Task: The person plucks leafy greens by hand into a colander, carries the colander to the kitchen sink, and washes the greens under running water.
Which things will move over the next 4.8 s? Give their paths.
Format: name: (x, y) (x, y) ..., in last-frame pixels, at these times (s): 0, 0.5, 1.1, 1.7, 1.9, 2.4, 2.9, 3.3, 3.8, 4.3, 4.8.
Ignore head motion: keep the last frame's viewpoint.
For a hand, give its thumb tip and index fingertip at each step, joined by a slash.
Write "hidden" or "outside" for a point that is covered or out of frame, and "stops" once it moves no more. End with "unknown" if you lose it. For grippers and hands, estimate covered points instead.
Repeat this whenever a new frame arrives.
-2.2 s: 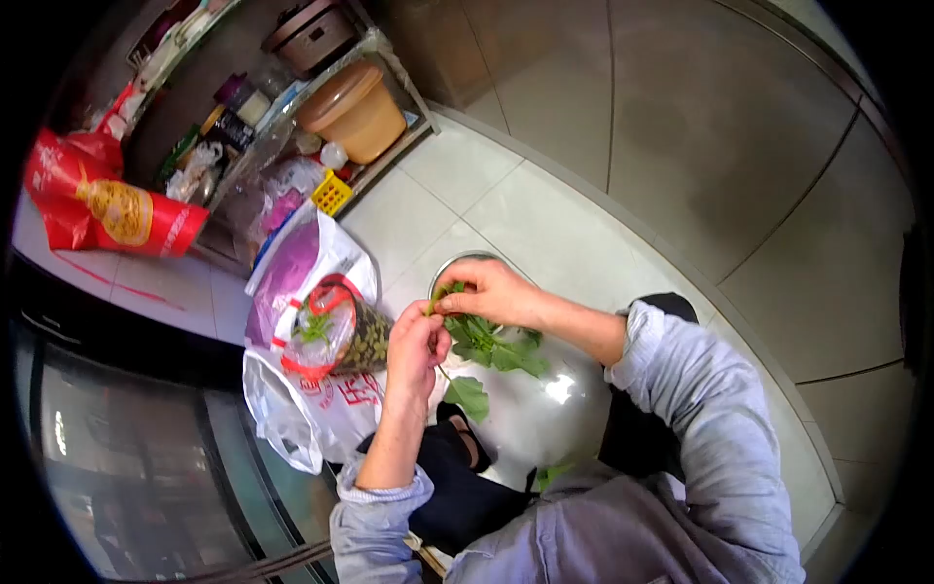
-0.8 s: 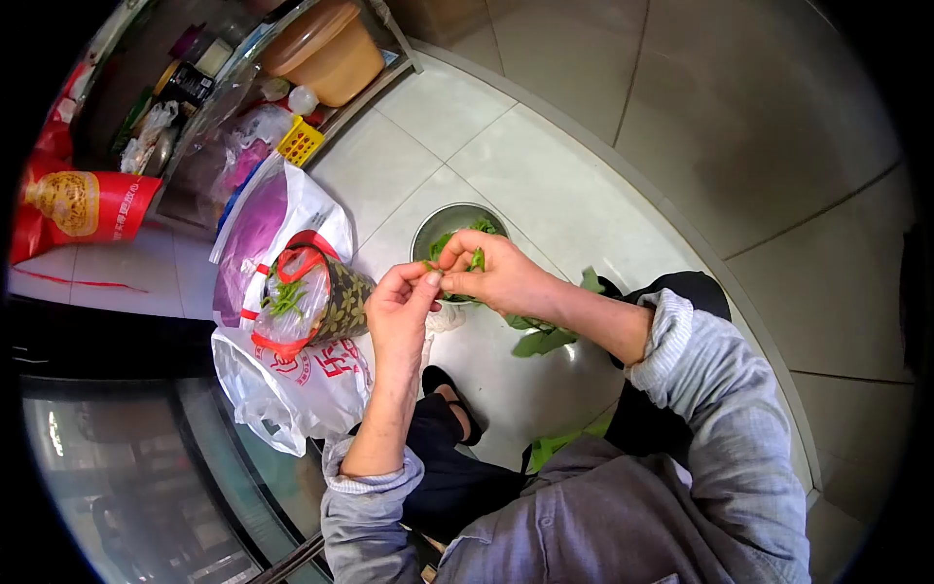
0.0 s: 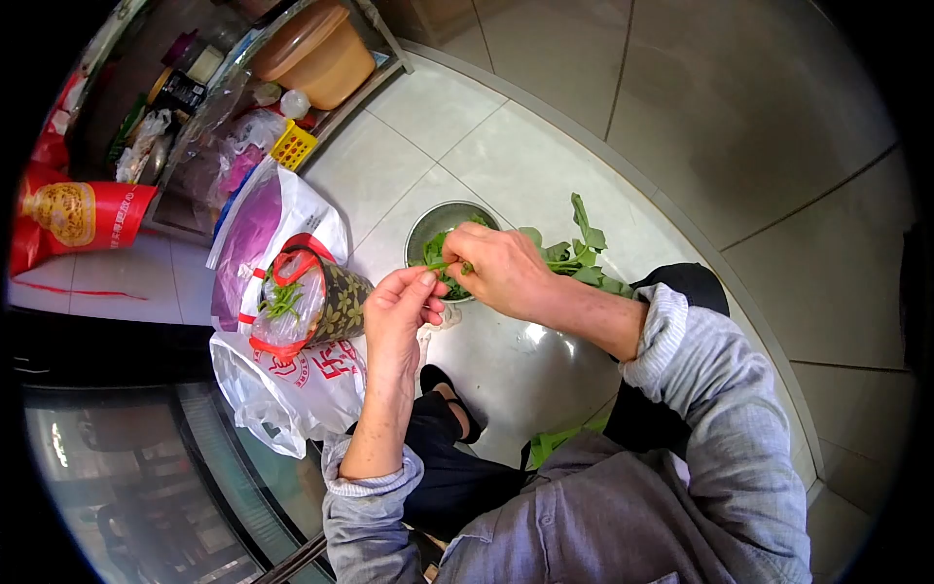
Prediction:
sprig of leafy greens: (569, 258) (516, 318) (540, 242) (592, 231) (590, 226) (549, 248) (454, 265) (453, 277) (474, 310) (487, 302) (466, 267)
left hand: (426, 274)/(433, 273) (416, 280)/(420, 279) (376, 279)/(380, 278) (435, 266)/(438, 254) (441, 271)/(442, 264) (429, 274)/(432, 273) (286, 300)/(286, 305) (254, 296)/(258, 300) (437, 273)/(440, 263) (461, 278)/(460, 281) (423, 269)/(433, 270)
right hand: (459, 267)/(460, 258) (440, 292)/(445, 279) (541, 102)/(531, 116) (466, 253)/(461, 245) (467, 259)/(463, 252) (439, 267)/(438, 260) (427, 167)/(424, 173) (404, 222)/(406, 226) (402, 242)/(404, 247) (442, 229)/(440, 220) (451, 260)/(460, 256)

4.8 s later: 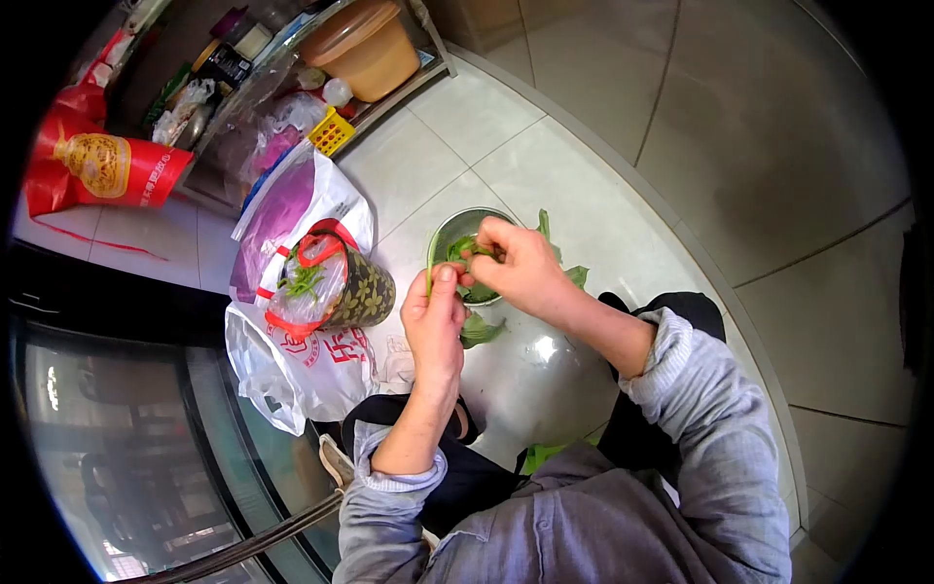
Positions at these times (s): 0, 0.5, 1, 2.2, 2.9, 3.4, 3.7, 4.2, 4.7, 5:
sprig of leafy greens: (489, 270) (495, 339) (552, 327) (486, 355) (491, 330) (500, 333) (505, 339) (499, 329) (470, 342) (470, 323)
left hand: (448, 267)/(458, 270) (449, 263)/(451, 263) (387, 268)/(397, 262) (474, 292)/(474, 281) (462, 275)/(456, 268) (456, 283)/(459, 276) (476, 281)/(476, 275) (466, 282)/(466, 281) (440, 285)/(444, 280) (439, 274)/(449, 271)
right hand: (476, 263)/(484, 259) (475, 266)/(469, 257) (517, 256)/(513, 247) (491, 256)/(485, 255) (481, 283)/(482, 277) (481, 278)/(482, 277) (487, 268)/(485, 266) (484, 271)/(479, 263) (490, 264)/(476, 245) (484, 269)/(485, 264)

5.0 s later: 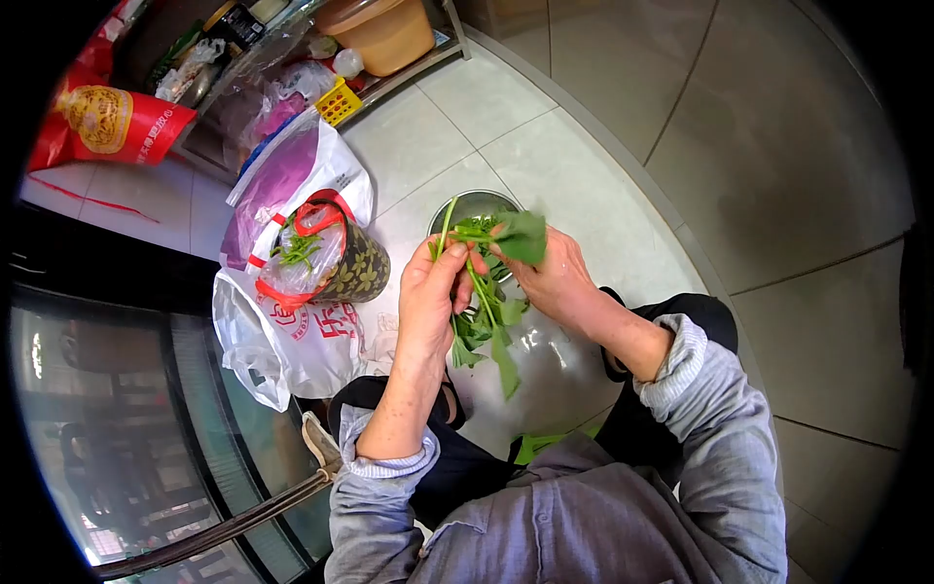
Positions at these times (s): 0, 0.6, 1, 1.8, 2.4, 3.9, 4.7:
sprig of leafy greens: (486, 299) (430, 297) (468, 307) (345, 318) (322, 308) (474, 313) (390, 311)
left hand: (459, 245)/(468, 244) (356, 236)/(365, 235) (463, 249)/(459, 244) (277, 291)/(283, 288) (289, 278)/(286, 269) (479, 263)/(475, 260) (362, 248)/(370, 241)
right hand: (505, 245)/(506, 240) (501, 273)/(509, 269) (520, 250)/(533, 255) (413, 251)/(415, 255) (303, 246)/(308, 257) (492, 248)/(491, 253) (550, 180)/(551, 187)

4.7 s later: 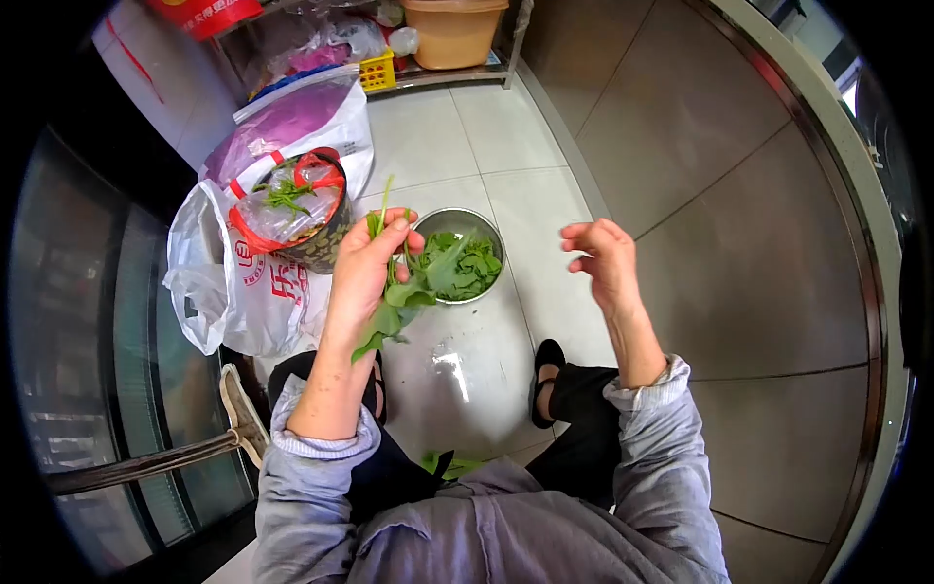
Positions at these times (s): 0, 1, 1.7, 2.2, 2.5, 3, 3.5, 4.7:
sprig of leafy greens: (404, 292) (437, 311) (456, 315) (444, 280) (384, 308) (321, 344) (347, 347) (491, 337)
left hand: (404, 220)/(410, 217) (463, 268)/(458, 267) (454, 264)/(452, 255) (390, 218)/(399, 219) (325, 250)/(332, 253) (278, 275)/(287, 275) (331, 281)/(333, 279) (519, 279)/(516, 283)
right hand: (585, 234)/(584, 240) (478, 263)/(473, 266) (471, 255)/(469, 258) (462, 270)/(460, 270) (423, 234)/(419, 234) (260, 199)/(267, 199) (315, 246)/(315, 255) (534, 276)/(531, 283)

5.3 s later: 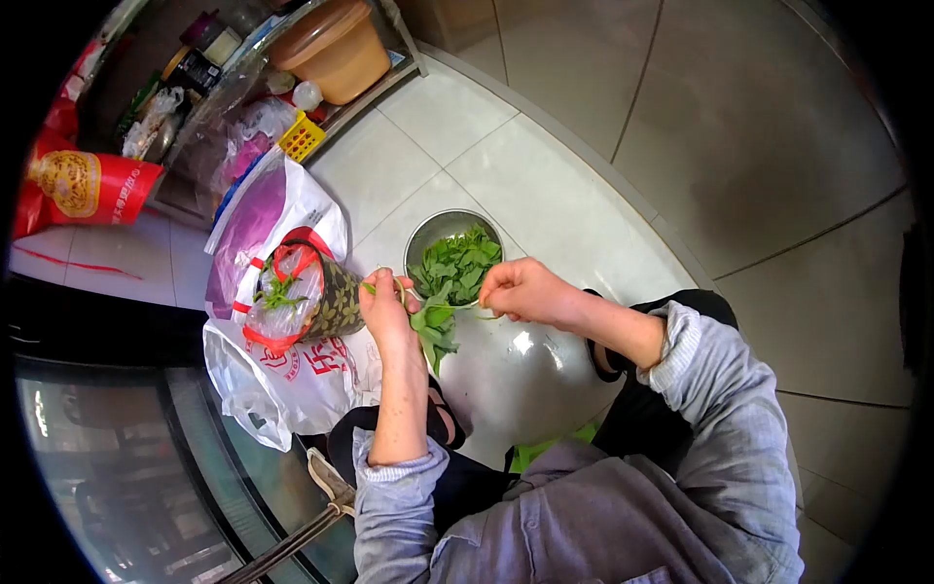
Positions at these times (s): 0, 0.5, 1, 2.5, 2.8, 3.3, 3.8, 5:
sprig of leafy greens: (432, 321) (440, 278) (442, 262) stops
left hand: (384, 268)/(387, 274) (422, 235)/(421, 240) (502, 245)/(521, 252) (470, 390)/(464, 390) (481, 344)/(478, 339) (485, 350)/(485, 345) (458, 329)/(454, 315) (499, 352)/(487, 341)
right hand: (486, 301)/(488, 307) (551, 276)/(543, 278) (533, 276)/(526, 266) (542, 345)/(545, 341) (509, 294)/(510, 292) (525, 314)/(517, 308) (526, 294)/(520, 288) (540, 306)/(532, 301)

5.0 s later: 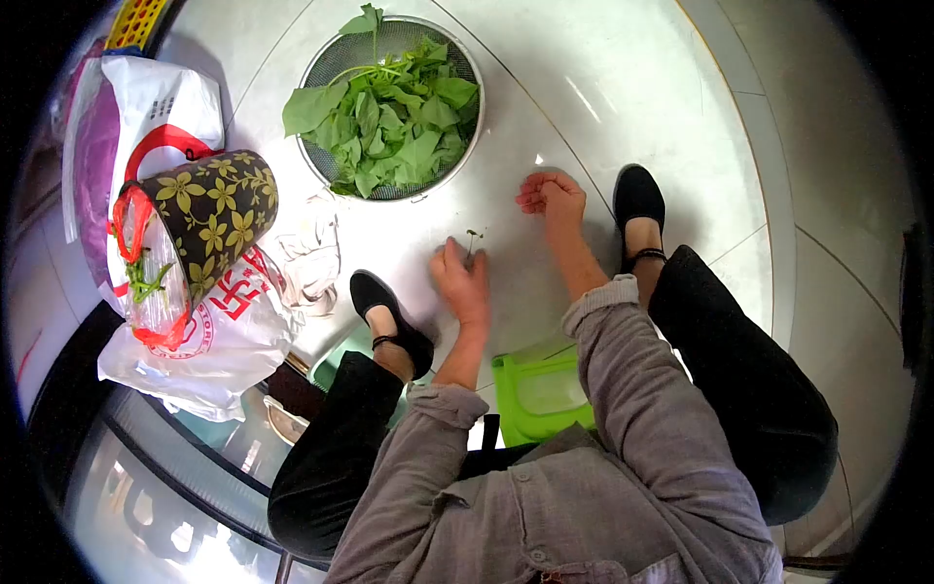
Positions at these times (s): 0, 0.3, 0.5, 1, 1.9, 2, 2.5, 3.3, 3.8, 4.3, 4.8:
left hand: (474, 258)/(455, 241) (476, 240)/(470, 233) (473, 232)/(471, 229) (154, 300)/(160, 302) (441, 333)/(426, 326) (448, 330)/(428, 323) (464, 265)/(451, 255) (442, 303)/(434, 300) (484, 249)/(482, 247) (478, 228)/(476, 229) (460, 243)/(459, 243)
right hand: (545, 187)/(530, 177) (544, 181)/(530, 176) (545, 183)/(530, 176) (536, 179)/(524, 171) (502, 239)/(495, 231) (501, 235)/(494, 229) (503, 229)/(497, 204) (498, 240)/(489, 225) (503, 222)/(502, 209) (497, 209)/(502, 191) (491, 204)/(496, 193)

